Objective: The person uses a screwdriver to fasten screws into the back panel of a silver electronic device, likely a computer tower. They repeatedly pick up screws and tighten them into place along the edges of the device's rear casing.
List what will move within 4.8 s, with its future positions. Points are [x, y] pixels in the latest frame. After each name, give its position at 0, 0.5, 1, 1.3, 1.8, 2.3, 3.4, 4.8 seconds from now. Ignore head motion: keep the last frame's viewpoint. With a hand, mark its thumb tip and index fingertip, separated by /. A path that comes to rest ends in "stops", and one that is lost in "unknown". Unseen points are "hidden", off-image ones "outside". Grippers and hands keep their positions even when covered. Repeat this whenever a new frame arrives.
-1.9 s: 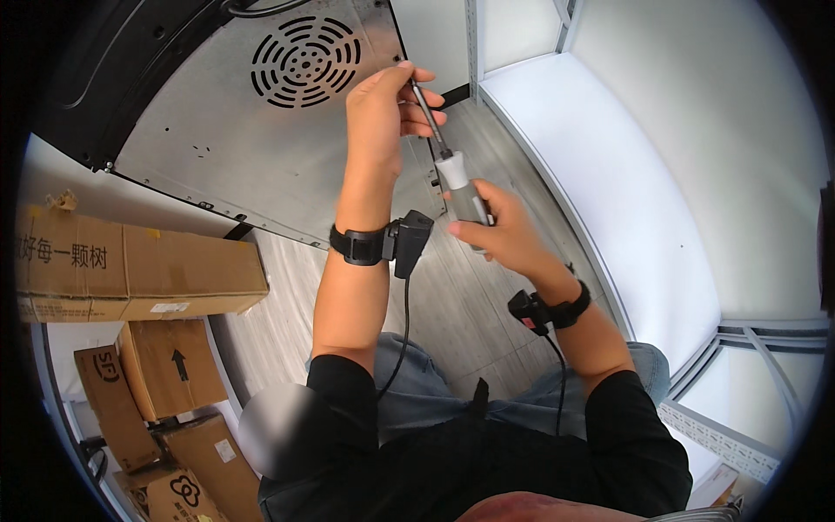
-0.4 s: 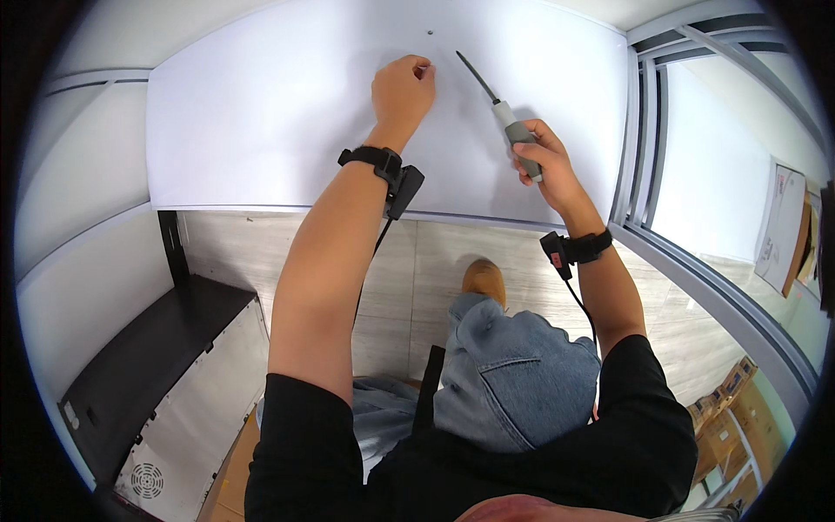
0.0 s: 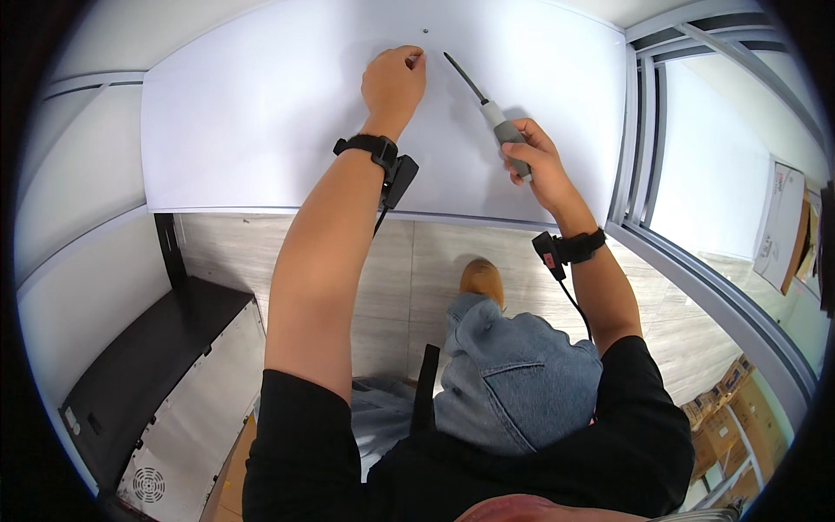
gray and white screwdriver: [493, 115] [493, 117] [275, 273] [198, 443] [198, 443] [195, 439] [196, 449] [202, 428]
small metal screw: hidden hidden hidden hidden hidden [138, 415] [140, 425] [136, 389]
left hand: [420, 57]/[418, 54] [413, 64]/[402, 51] [210, 271]/[223, 239] [157, 427]/[154, 409] [150, 425]/[141, 404] [148, 422]/[142, 405] [152, 423]/[145, 405] [156, 414]/[147, 400]
right hand: [506, 145]/[503, 134] [506, 149]/[503, 138] [316, 305]/[312, 276] [233, 479]/[227, 454] [222, 471]/[208, 445] [215, 466]/[205, 442] [223, 485]/[208, 455] [227, 451]/[216, 420]

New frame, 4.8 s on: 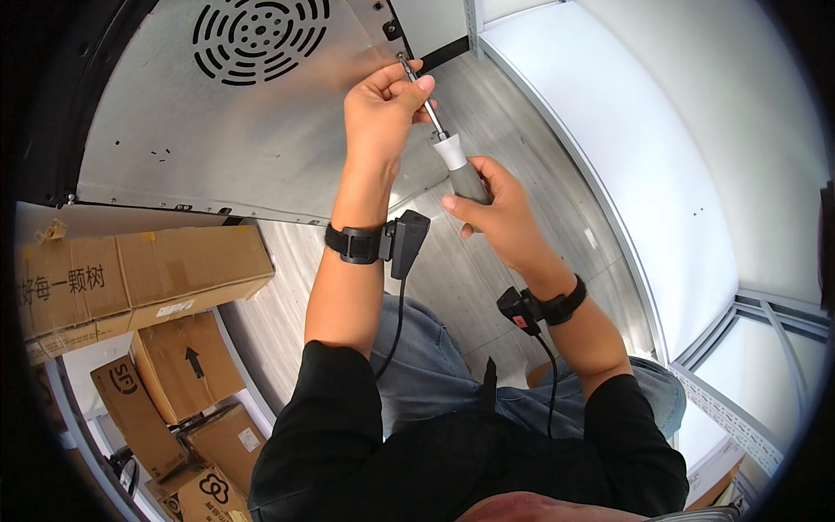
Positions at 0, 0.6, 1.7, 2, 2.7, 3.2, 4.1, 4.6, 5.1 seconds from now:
gray and white screwdriver: [450, 151] [444, 154] [506, 161] [600, 153] [674, 267] [669, 277] [657, 224] [626, 224] [632, 214]
small metal screw: [401, 55] [402, 54] [591, 105] [633, 126] hidden hidden [746, 262] stops
left hand: [426, 81]/[421, 69] [426, 77]/[423, 67] [438, 75]/[448, 75] [546, 78]/[558, 81] [676, 188]/[676, 188] [674, 205]/[673, 203] [663, 166]/[664, 168] [608, 154]/[610, 151] [615, 145]/[618, 141]
right hand: [447, 196]/[451, 169] [443, 210]/[448, 177] [536, 193]/[513, 174] [625, 176]/[605, 166] [675, 284]/[667, 277] [666, 294]/[661, 286] [661, 248]/[650, 235] [642, 260]/[624, 231] [652, 250]/[635, 223]

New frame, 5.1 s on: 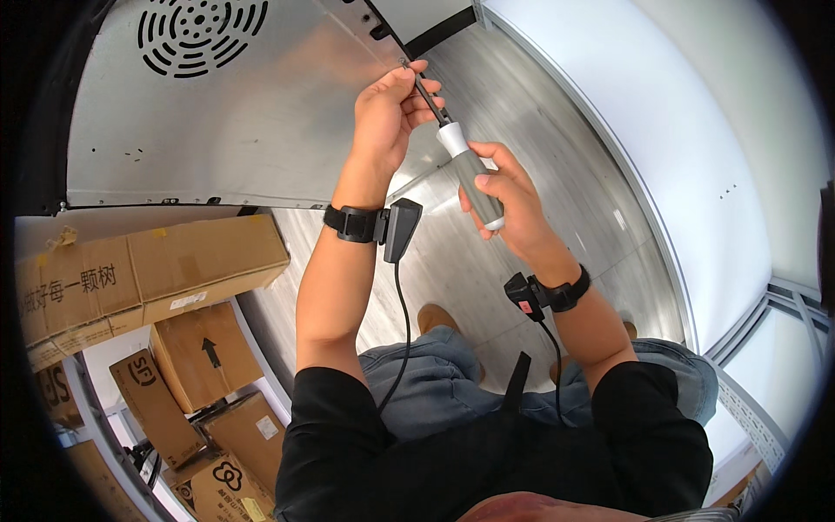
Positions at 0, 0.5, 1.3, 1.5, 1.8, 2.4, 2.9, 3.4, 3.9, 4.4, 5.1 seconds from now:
gray and white screwdriver: [453, 138] [454, 134] [453, 141] [450, 143] [455, 140] [448, 143] [446, 146] [448, 143] [505, 150] [649, 200] [669, 264]
left hand: [405, 70]/[425, 65] [407, 69]/[426, 67] [418, 70]/[428, 67] [417, 70]/[429, 67] [430, 74]/[432, 71] [422, 76]/[426, 70] [411, 77]/[424, 68] [395, 61]/[416, 66] [451, 73]/[464, 70] [640, 107]/[642, 110] [695, 188]/[695, 187]
right hand: [481, 175]/[463, 149] [488, 166]/[464, 148] [477, 176]/[455, 157] [463, 179]/[454, 157] [454, 186]/[460, 162] [451, 189]/[456, 173] [471, 178]/[452, 167] [455, 189]/[461, 165] [523, 172]/[509, 162] [659, 217]/[639, 216] [669, 278]/[656, 271]

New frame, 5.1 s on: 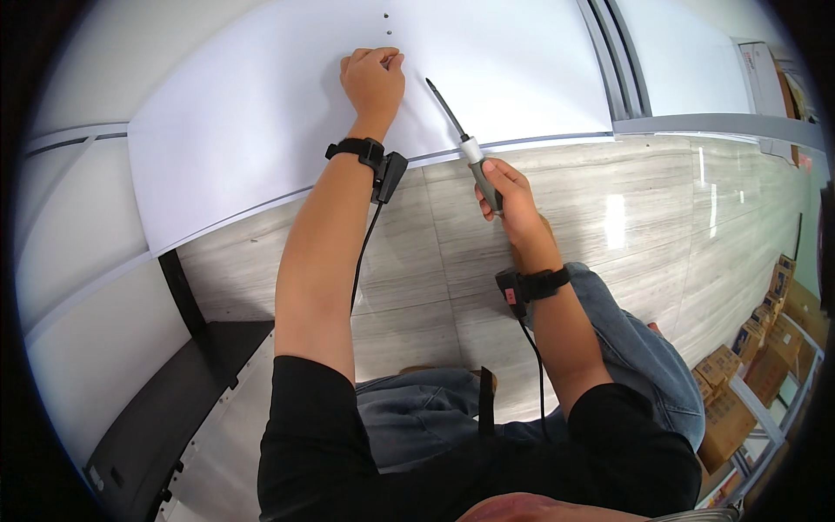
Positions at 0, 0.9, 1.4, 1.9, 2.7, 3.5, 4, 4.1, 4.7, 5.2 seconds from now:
gray and white screwdriver: [471, 150] [334, 260] [304, 345] [298, 348] [301, 350] [303, 338] [304, 344] [303, 342] [304, 346] [304, 336]
left hand: [398, 59]/[398, 57] [250, 258]/[257, 241] [247, 355]/[247, 339] [243, 353]/[243, 340] [248, 346]/[248, 339] [250, 339]/[249, 333] [251, 340]/[250, 335] [253, 338]/[250, 335] [245, 350]/[247, 335] [241, 349]/[247, 336]
right hand: [487, 160]/[473, 170] [356, 257]/[357, 264] [317, 343]/[321, 342] [312, 346]/[318, 348] [322, 367]/[323, 353] [330, 352]/[329, 338] [332, 358]/[327, 339] [334, 362]/[329, 340] [335, 357]/[325, 343] [339, 349]/[329, 330]

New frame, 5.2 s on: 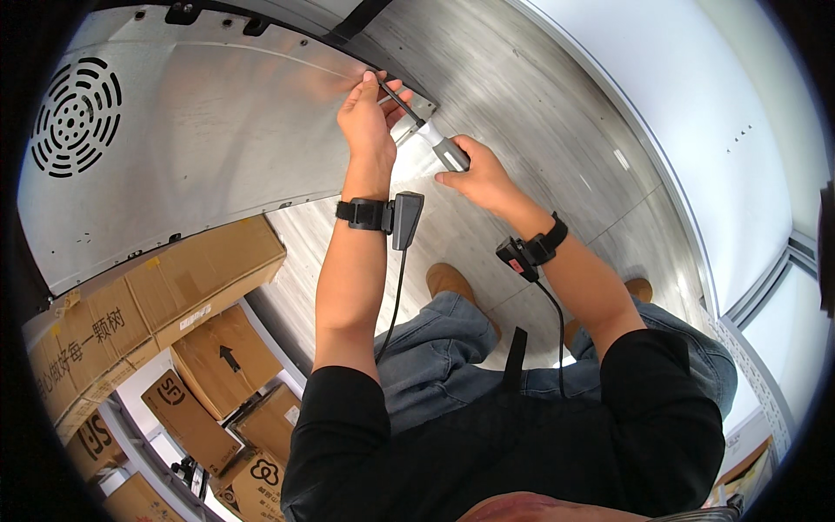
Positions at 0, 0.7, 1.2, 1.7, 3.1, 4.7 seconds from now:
gray and white screwdriver: [429, 133] [562, 137] [656, 197] [658, 212] [490, 151] [460, 149]
left hand: [367, 76]/[384, 75] [522, 50]/[530, 53] [675, 109]/[676, 109] [686, 128]/[687, 124] [448, 99]/[460, 95] [417, 102]/[423, 100]
right hand: [437, 176]/[444, 154] [567, 167]/[563, 162] [642, 213]/[640, 207] [643, 223]/[642, 220] [496, 180]/[495, 175] [480, 165]/[471, 167]

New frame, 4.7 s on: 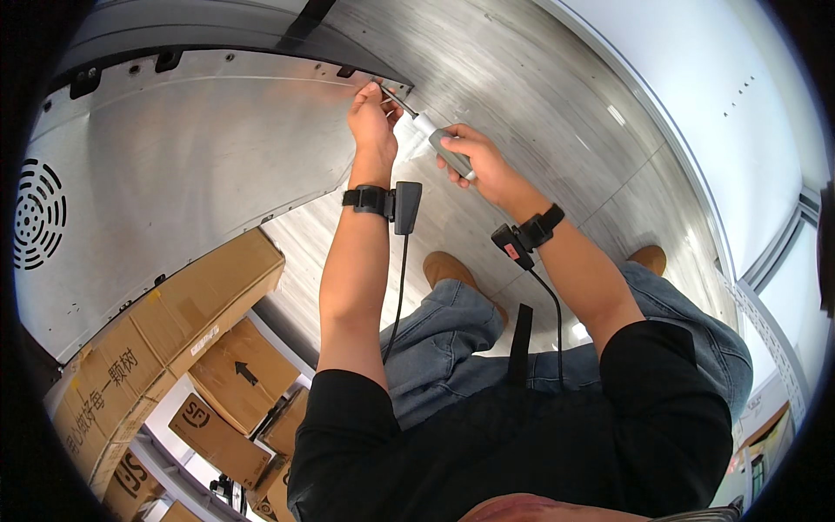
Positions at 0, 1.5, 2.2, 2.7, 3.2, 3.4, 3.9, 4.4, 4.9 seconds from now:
gray and white screwdriver: [424, 124] [436, 127] [441, 128] [447, 128] [449, 128] [450, 129] [451, 130] [454, 132] [529, 122]
small metal screw: hidden [386, 76] [390, 76] [396, 76] [396, 76] [396, 75] [398, 76] [397, 78] [485, 55]
left hand: [373, 84]/[380, 81] [399, 79]/[397, 82] [403, 80]/[398, 82] [404, 79]/[407, 77] [403, 79]/[405, 78] [398, 79]/[406, 77] [393, 79]/[404, 77] [393, 84]/[405, 78] [478, 53]/[487, 53]
right hand: [445, 137]/[438, 140] [441, 160]/[458, 147] [446, 161]/[459, 144] [463, 149]/[459, 143] [463, 164]/[462, 144] [469, 158]/[461, 144] [463, 167]/[463, 148] [478, 151]/[466, 143] [545, 142]/[532, 139]

